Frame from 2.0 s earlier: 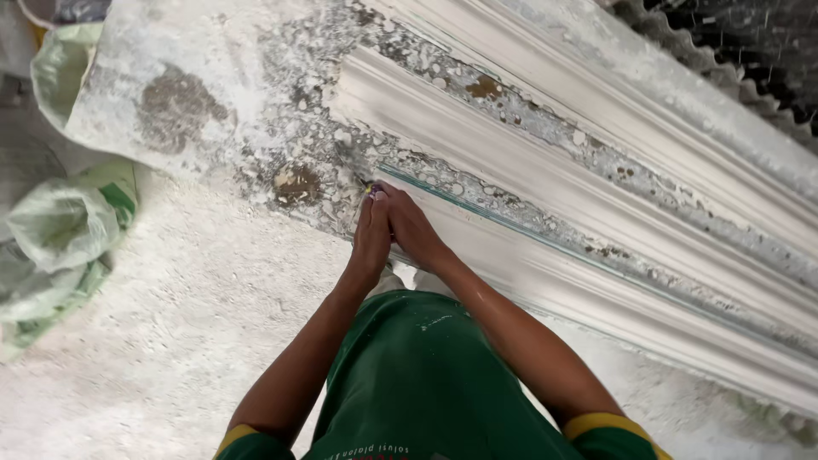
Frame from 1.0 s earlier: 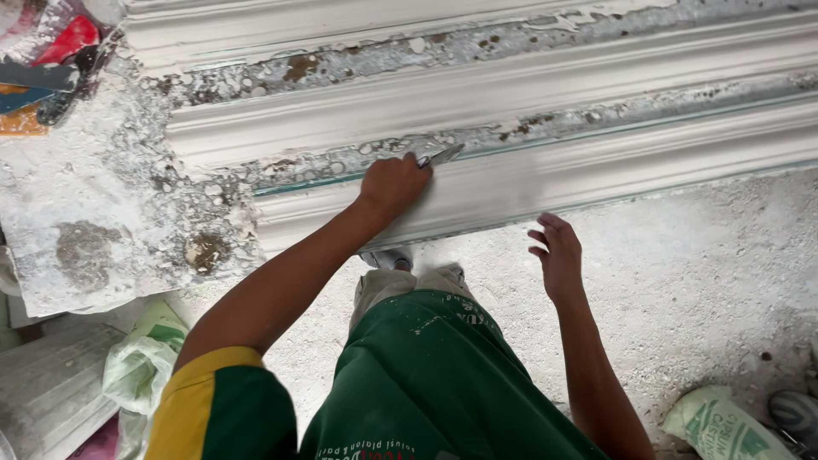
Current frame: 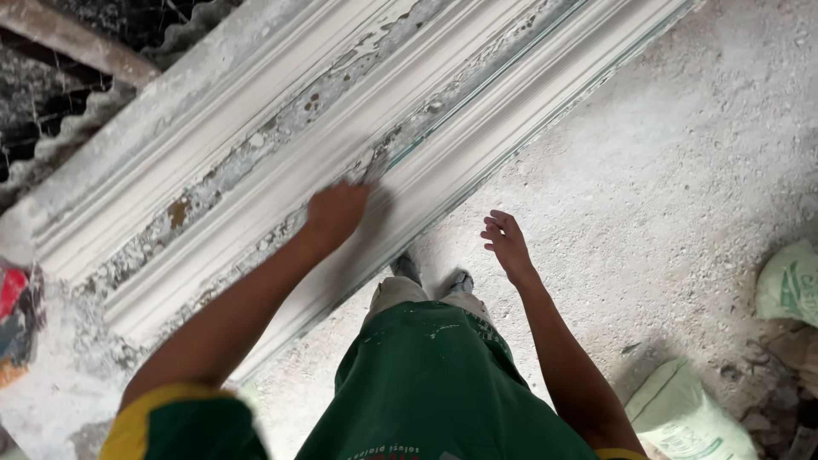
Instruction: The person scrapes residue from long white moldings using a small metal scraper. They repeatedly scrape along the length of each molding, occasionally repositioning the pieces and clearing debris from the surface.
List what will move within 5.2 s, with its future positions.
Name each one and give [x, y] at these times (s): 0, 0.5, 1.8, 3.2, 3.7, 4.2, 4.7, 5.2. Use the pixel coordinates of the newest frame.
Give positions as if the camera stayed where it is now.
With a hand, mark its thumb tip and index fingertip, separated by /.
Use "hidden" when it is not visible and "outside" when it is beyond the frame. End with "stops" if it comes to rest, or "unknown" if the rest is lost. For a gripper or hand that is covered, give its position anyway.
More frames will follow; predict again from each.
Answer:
small metal scraper: [372, 175] [476, 87] outside outside outside outside outside outside
left hand: [358, 196]/[366, 192] [470, 108]/[468, 110] outside outside outside outside outside outside
right hand: [485, 219]/[487, 205] [495, 187]/[501, 174] [693, 51]/[692, 44] outside outside outside outside outside

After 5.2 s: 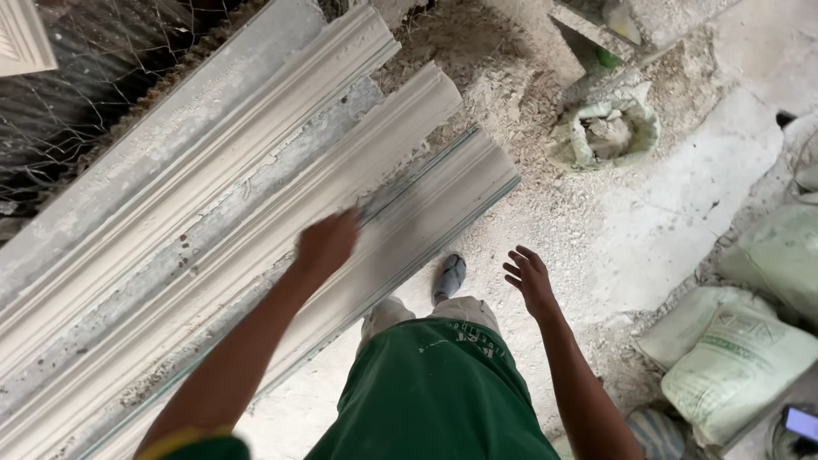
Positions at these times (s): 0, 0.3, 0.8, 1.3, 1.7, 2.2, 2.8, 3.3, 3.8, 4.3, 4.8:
small metal scraper: [362, 212] [380, 198] [326, 240] [470, 140] [349, 237] [504, 117] [293, 433] outside outside outside outside
left hand: [358, 226]/[356, 217] [375, 208]/[371, 203] [310, 263]/[326, 236] [461, 152]/[456, 151] [337, 258]/[342, 237] [487, 141]/[487, 118] [314, 438]/[305, 434] outside outside outside outside
right hand: [515, 250]/[514, 239] [498, 220]/[495, 210] [477, 211]/[471, 201] [480, 201]/[468, 195] [477, 201]/[467, 197] [504, 209]/[499, 202] [391, 330]/[405, 321] outside outside outside outside

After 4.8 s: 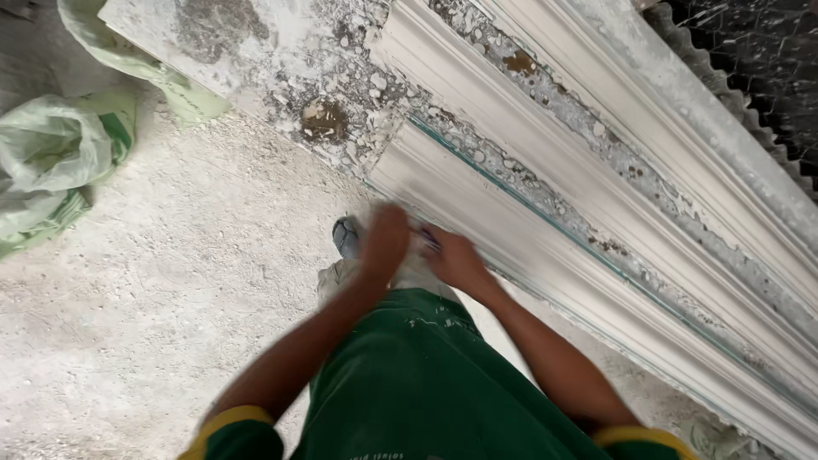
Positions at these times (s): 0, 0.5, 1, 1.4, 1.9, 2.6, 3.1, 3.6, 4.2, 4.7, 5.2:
small metal scraper: [417, 229] [421, 232] [395, 212] [402, 201] [347, 198] [385, 190] [474, 236] [476, 245] [330, 171] [408, 223] [560, 319]
left hand: [409, 230]/[399, 210] [397, 228]/[392, 212] [377, 214]/[374, 192] [348, 225]/[341, 193] [354, 222]/[368, 223] [361, 184]/[375, 176] [455, 235]/[465, 236] [458, 242]/[461, 243] [285, 142]/[327, 157] [377, 210]/[400, 209] [545, 312]/[539, 310]
right hand: [423, 253]/[422, 224] [428, 249]/[426, 224] [414, 233]/[406, 209] [425, 225]/[425, 214] [359, 222]/[362, 194] [461, 333]/[457, 318] [467, 353]/[466, 338] [455, 383]/[460, 366] [429, 347]/[427, 338] [450, 337]/[452, 324] [462, 353]/[467, 343]

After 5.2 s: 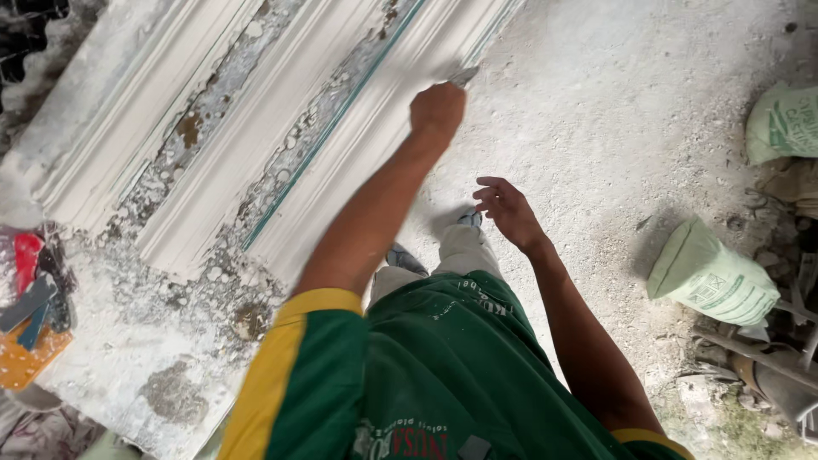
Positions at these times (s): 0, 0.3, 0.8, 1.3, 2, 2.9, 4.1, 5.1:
small metal scraper: [458, 80] [368, 196] outside [399, 128] [459, 50] outside outside outside
left hand: [447, 99]/[447, 105] [353, 217]/[353, 197] [511, 9]/[507, 17] [401, 134]/[391, 132] [452, 59]/[452, 49] outside outside outside
right hand: [483, 196]/[479, 184] [532, 210]/[525, 201] [547, 101]/[535, 95] [570, 123]/[556, 119] [610, 116]/[598, 112] outside outside outside

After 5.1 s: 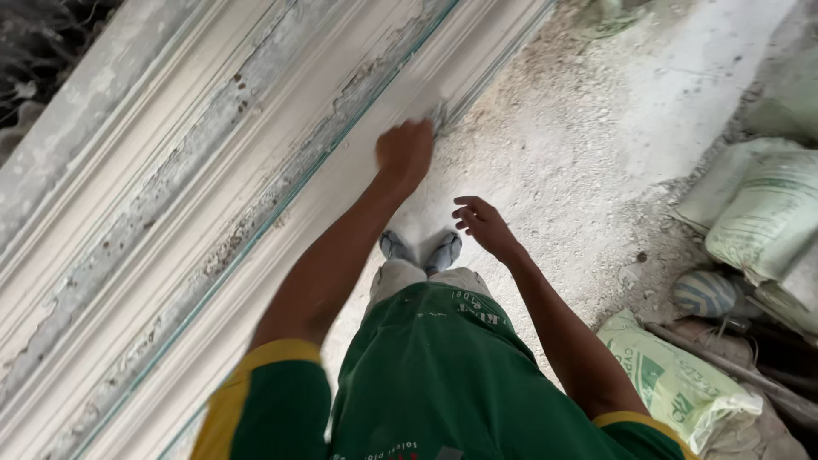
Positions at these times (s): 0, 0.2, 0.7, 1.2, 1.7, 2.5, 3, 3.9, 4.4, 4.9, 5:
small metal scraper: [435, 123] [442, 116] [418, 145] [453, 106] [506, 54] outside [555, 0] outside [424, 262] [372, 376] [344, 413]
left hand: [421, 135]/[420, 138] [431, 129]/[433, 122] [405, 168]/[410, 142] [437, 131]/[448, 103] [496, 69]/[488, 60] outside [553, 13]/[546, 12] outside [432, 275]/[416, 261] [384, 372]/[370, 378] [356, 408]/[340, 418]
right hand: [460, 207]/[452, 198] [476, 203]/[468, 192] [510, 178]/[502, 174] [560, 108]/[547, 105] [536, 96]/[521, 95] [568, 100]/[555, 99] [607, 117]/[595, 116] [593, 89]/[581, 87] [524, 166]/[514, 169] [390, 247]/[383, 244] [370, 297]/[365, 294]

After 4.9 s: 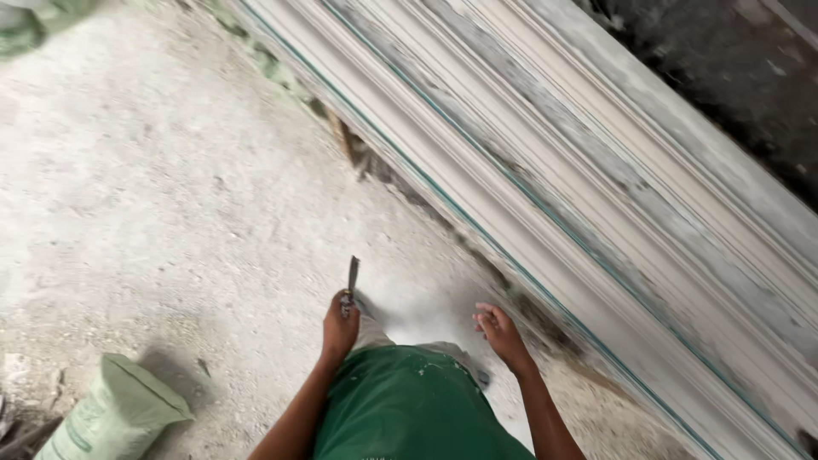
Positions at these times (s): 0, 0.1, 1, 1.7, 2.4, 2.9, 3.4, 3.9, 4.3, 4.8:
small metal scraper: [350, 286] [319, 258] [271, 57] [245, 30] outside outside outside outside outside outside
left hand: [356, 300]/[345, 283] [325, 271]/[313, 253] [291, 88]/[277, 72] [264, 58]/[254, 45] outside outside outside outside outside outside
right hand: [478, 312]/[474, 302] [431, 290]/[427, 283] [326, 126]/[322, 123] [327, 98]/[325, 98] [304, 74]/[303, 74] [248, 23]/[252, 26] outside/[231, 1] outside outside outside

